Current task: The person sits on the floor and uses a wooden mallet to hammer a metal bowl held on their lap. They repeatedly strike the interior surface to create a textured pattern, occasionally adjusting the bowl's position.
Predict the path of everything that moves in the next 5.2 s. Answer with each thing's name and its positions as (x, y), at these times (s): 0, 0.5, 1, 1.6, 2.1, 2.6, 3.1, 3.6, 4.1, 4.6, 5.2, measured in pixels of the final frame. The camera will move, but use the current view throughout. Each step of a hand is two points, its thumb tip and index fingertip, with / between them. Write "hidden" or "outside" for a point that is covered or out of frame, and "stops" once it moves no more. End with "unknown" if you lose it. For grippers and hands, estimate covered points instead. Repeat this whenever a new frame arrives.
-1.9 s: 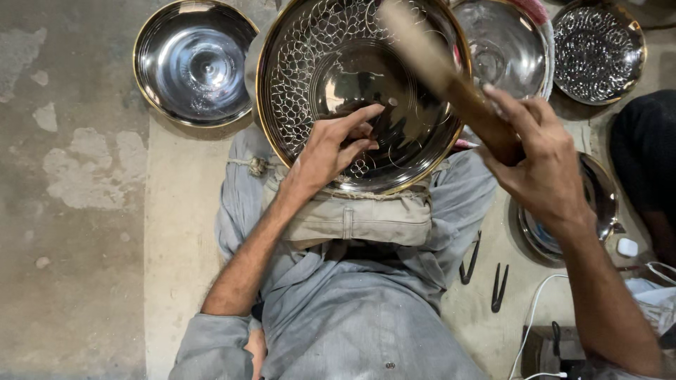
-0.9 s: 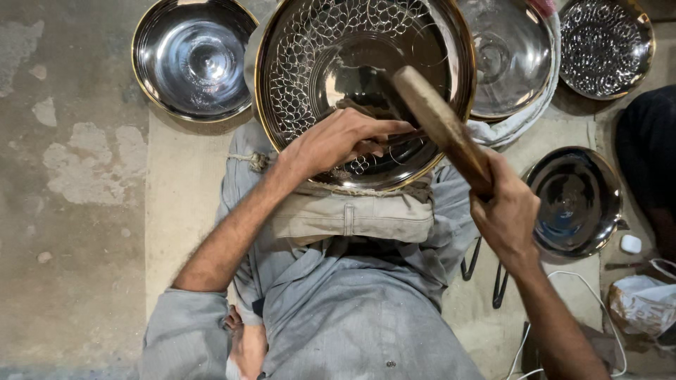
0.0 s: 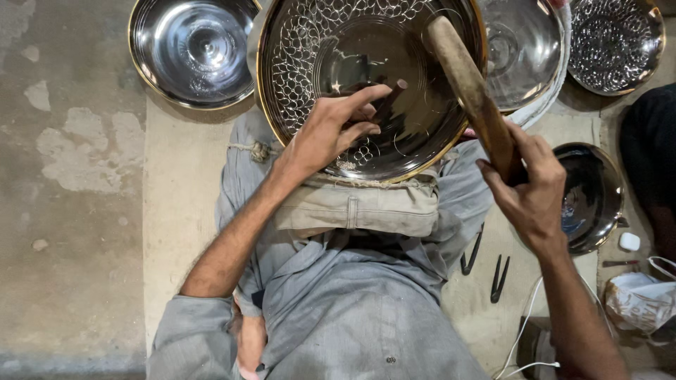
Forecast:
wooden mallet stick: (475, 97) (468, 81) (439, 53) (424, 73) (454, 56) (445, 75) (501, 114) (481, 130) (489, 91) (446, 107) (498, 92)
small metal punch: (390, 99) (391, 107) (372, 98) (356, 103) (372, 101) (382, 104) (401, 124) (393, 102) (397, 113) (393, 118) (401, 117)
left hand: (379, 126)/(391, 85) (382, 126)/(396, 89) (370, 126)/(372, 85) (369, 128)/(353, 89) (371, 132)/(364, 89) (374, 133)/(383, 91) (381, 144)/(408, 111) (374, 126)/(399, 93) (383, 136)/(409, 95) (375, 137)/(406, 101) (375, 136)/(404, 103)
right hand: (480, 165)/(507, 121) (510, 131)/(516, 75) (483, 101)/(476, 34) (465, 97)/(432, 41) (501, 112)/(504, 44) (482, 134)/(490, 70) (478, 164)/(496, 130) (470, 180)/(492, 149) (478, 170)/(511, 132) (481, 161)/(497, 128) (470, 157)/(491, 133)

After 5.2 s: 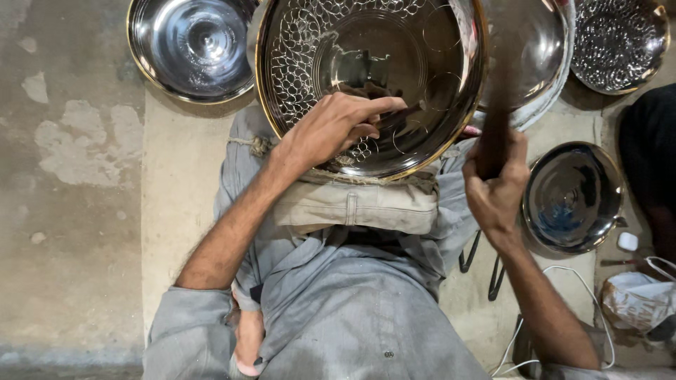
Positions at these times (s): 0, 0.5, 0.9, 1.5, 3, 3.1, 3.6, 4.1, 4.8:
wooden mallet stick: (500, 90) (496, 74) (453, 61) (402, 63) (461, 76) (425, 92) (454, 125) (485, 110) (512, 103)
small metal punch: (401, 114) (389, 102) (365, 98) (347, 107) (381, 108) (384, 113) (393, 134) (390, 102) (394, 113)
left hand: (375, 132)/(405, 99) (373, 130)/(386, 90) (361, 125)/(358, 83) (364, 128)/(339, 91) (370, 136)/(378, 97) (372, 136)/(384, 98) (373, 144)/(407, 121) (372, 131)/(389, 89) (375, 134)/(399, 97)
right hand: (470, 155)/(492, 131) (474, 137)/(496, 108) (484, 108)/(476, 58) (454, 94)/(430, 43) (477, 143)/(479, 99) (479, 140)/(484, 104) (471, 180)/(485, 154) (468, 178)/(497, 139) (481, 170)/(508, 120)

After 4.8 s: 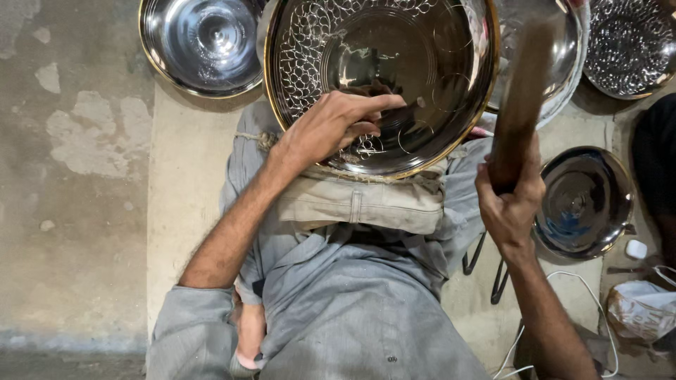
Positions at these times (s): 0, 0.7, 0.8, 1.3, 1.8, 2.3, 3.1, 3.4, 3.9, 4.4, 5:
wooden mallet stick: (522, 106) (502, 96) (509, 87) (505, 86) (512, 72) (509, 32) (399, 32) (403, 53) (425, 72) (444, 80) (489, 73)
small metal punch: (401, 112) (401, 117) (401, 118) (398, 119) (391, 109) (356, 97) (338, 111) (338, 111) (342, 112) (364, 106) (387, 108)
left hand: (382, 133)/(407, 96) (377, 137)/(405, 100) (377, 138)/(404, 102) (370, 138)/(401, 103) (371, 132)/(388, 93) (364, 124)/(351, 86) (356, 125)/(327, 95) (354, 127)/(324, 95) (359, 128)/(333, 93) (366, 128)/(357, 88) (374, 137)/(386, 97)
right hand: (488, 172)/(517, 122) (485, 160)/(522, 118) (488, 168)/(516, 122) (486, 161)/(498, 113) (496, 152)/(502, 100) (517, 80)/(520, 22) (460, 64)/(423, 5) (475, 61)/(436, 20) (467, 72)/(431, 33) (497, 100)/(473, 59) (494, 143)/(512, 87)

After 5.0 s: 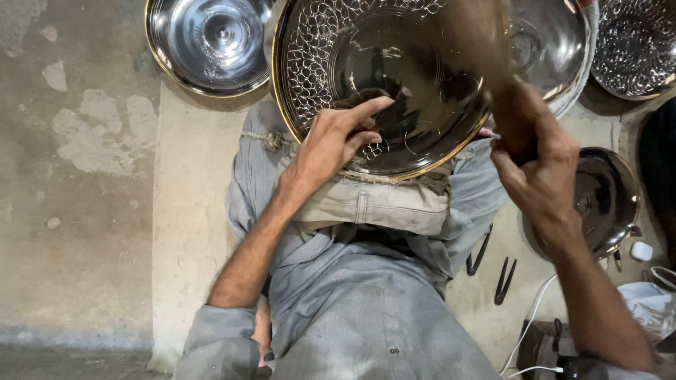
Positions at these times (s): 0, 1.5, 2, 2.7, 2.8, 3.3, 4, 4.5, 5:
wooden mallet stick: (496, 74) (496, 81) (462, 50) (438, 76) (431, 66) (440, 38) (440, 54) (495, 70) (514, 152)
small metal punch: (393, 108) (383, 101) (371, 100) (344, 113) (341, 114) (343, 116) (358, 105) (381, 107) (405, 136)
left hand: (379, 136)/(392, 96) (373, 132)/(380, 89) (369, 130)/(367, 88) (362, 131)/(340, 102) (363, 133)/(337, 105) (359, 134)/(334, 102) (369, 133)/(357, 97) (372, 140)/(376, 98) (378, 153)/(410, 121)
right hand: (500, 144)/(520, 88) (505, 139)/(529, 95) (501, 98)/(498, 38) (495, 85)/(449, 53) (497, 90)/(456, 45) (482, 78)/(456, 17) (486, 101)/(473, 36) (503, 135)/(520, 76) (480, 188)/(491, 162)

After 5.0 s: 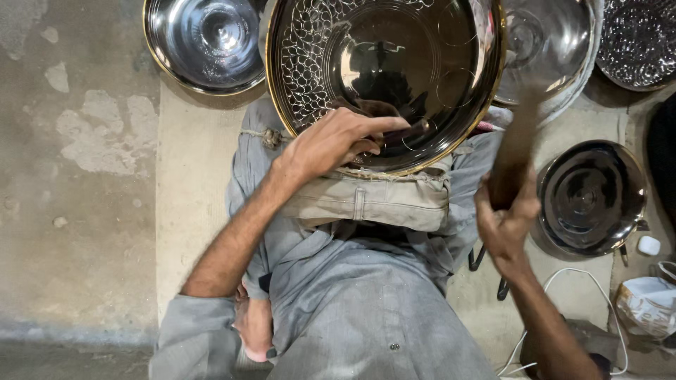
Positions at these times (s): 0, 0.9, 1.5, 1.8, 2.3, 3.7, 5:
wooden mallet stick: (515, 146) (475, 104) (447, 68) (432, 55) (479, 90) (478, 110) (432, 86)
small metal punch: (405, 132) (356, 99) (353, 102) (351, 103) (381, 121) (353, 106) (368, 112)
left hand: (378, 149)/(409, 117) (360, 130)/(348, 86) (357, 128)/(348, 89) (359, 129)/(347, 92) (379, 143)/(395, 103) (366, 134)/(352, 96) (370, 136)/(364, 96)
right hand: (482, 183)/(493, 157) (507, 148)/(511, 99) (490, 91)/(468, 44) (481, 84)/(460, 31) (499, 151)/(517, 118) (490, 177)/(515, 134) (496, 118)/(484, 76)

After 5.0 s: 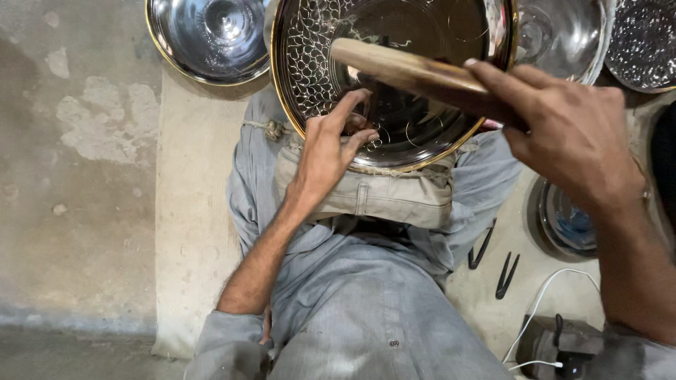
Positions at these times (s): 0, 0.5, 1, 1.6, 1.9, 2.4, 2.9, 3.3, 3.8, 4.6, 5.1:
wooden mallet stick: (438, 82) (447, 103) (468, 130) (504, 145) (489, 95) (445, 57) (440, 40) (469, 65) (485, 125) (496, 135) (473, 101)
small metal punch: (373, 107) (390, 115) (406, 127) (367, 97) (357, 100) (353, 102) (344, 104) (375, 99) (412, 123) (408, 128) (357, 107)
left hand: (374, 131)/(369, 90) (379, 140)/(390, 101) (382, 151)/(406, 116) (365, 134)/(369, 89) (365, 132)/(351, 93) (360, 132)/(348, 93) (360, 132)/(338, 99) (379, 129)/(375, 92) (385, 147)/(414, 109) (380, 150)/(411, 115) (369, 133)/(353, 93)
right hand: (503, 116)/(492, 73) (502, 162)/(498, 104) (491, 197)/(504, 156) (488, 207)/(510, 178) (504, 165)/(532, 120) (505, 101)/(485, 45) (495, 76)/(478, 28) (487, 125)/(515, 76) (489, 182)/(516, 141) (496, 184)/(521, 140) (504, 150)/(511, 96)

